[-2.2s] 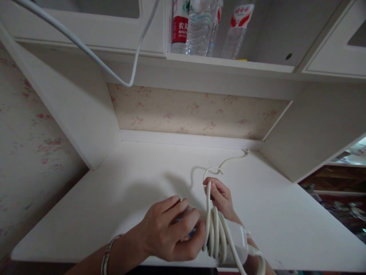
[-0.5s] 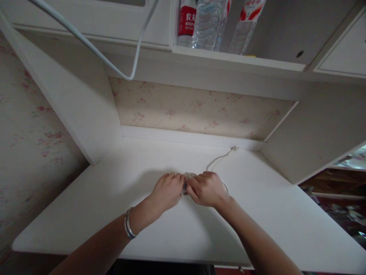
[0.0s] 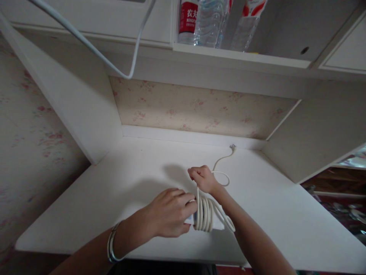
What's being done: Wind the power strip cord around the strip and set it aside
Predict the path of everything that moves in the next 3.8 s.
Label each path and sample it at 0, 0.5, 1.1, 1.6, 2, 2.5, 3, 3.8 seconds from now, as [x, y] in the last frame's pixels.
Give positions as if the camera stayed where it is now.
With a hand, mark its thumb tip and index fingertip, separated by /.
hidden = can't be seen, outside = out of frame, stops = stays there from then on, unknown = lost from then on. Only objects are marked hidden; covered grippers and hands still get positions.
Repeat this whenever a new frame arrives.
white power strip with cord: [201, 215] [196, 186] [180, 167] [180, 172] [193, 194] [205, 216] [197, 185] [186, 181]
left hand: [189, 221]/[190, 213] [187, 198]/[186, 192] [171, 180]/[173, 172] [176, 181]/[176, 172] [182, 204]/[186, 191] [190, 227]/[197, 209] [185, 196]/[191, 176] [177, 190]/[183, 180]
right hand: [190, 170]/[193, 182] [188, 178]/[187, 185] [196, 183]/[201, 190] [181, 179]/[189, 183] [181, 171]/[191, 175] [183, 169]/[191, 175] [189, 181]/[191, 185] [190, 165]/[197, 171]

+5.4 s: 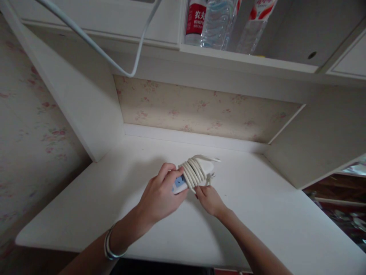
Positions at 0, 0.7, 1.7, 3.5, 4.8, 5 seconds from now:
white power strip with cord: [190, 175] [191, 187] [199, 194] [173, 171] [232, 166] [238, 166]
left hand: [184, 186]/[184, 172] [187, 196]/[191, 187] [188, 207]/[192, 190] [174, 195]/[179, 187] [178, 192]/[182, 193] [178, 192]/[182, 194]
right hand: [195, 186]/[197, 196] [193, 177]/[200, 182] [195, 188]/[194, 191] unknown

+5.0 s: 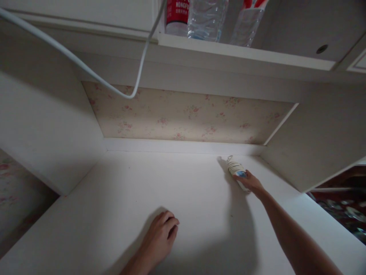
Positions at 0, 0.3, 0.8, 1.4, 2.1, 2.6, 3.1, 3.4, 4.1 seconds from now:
left hand: [175, 226]/[181, 227] [175, 227]/[180, 230] [169, 219]/[174, 208] [166, 234]/[178, 226] stops
right hand: [235, 175]/[244, 171] [235, 174]/[246, 166] [171, 212]/[166, 219] [164, 222]/[165, 236] [160, 230]/[168, 244] stops

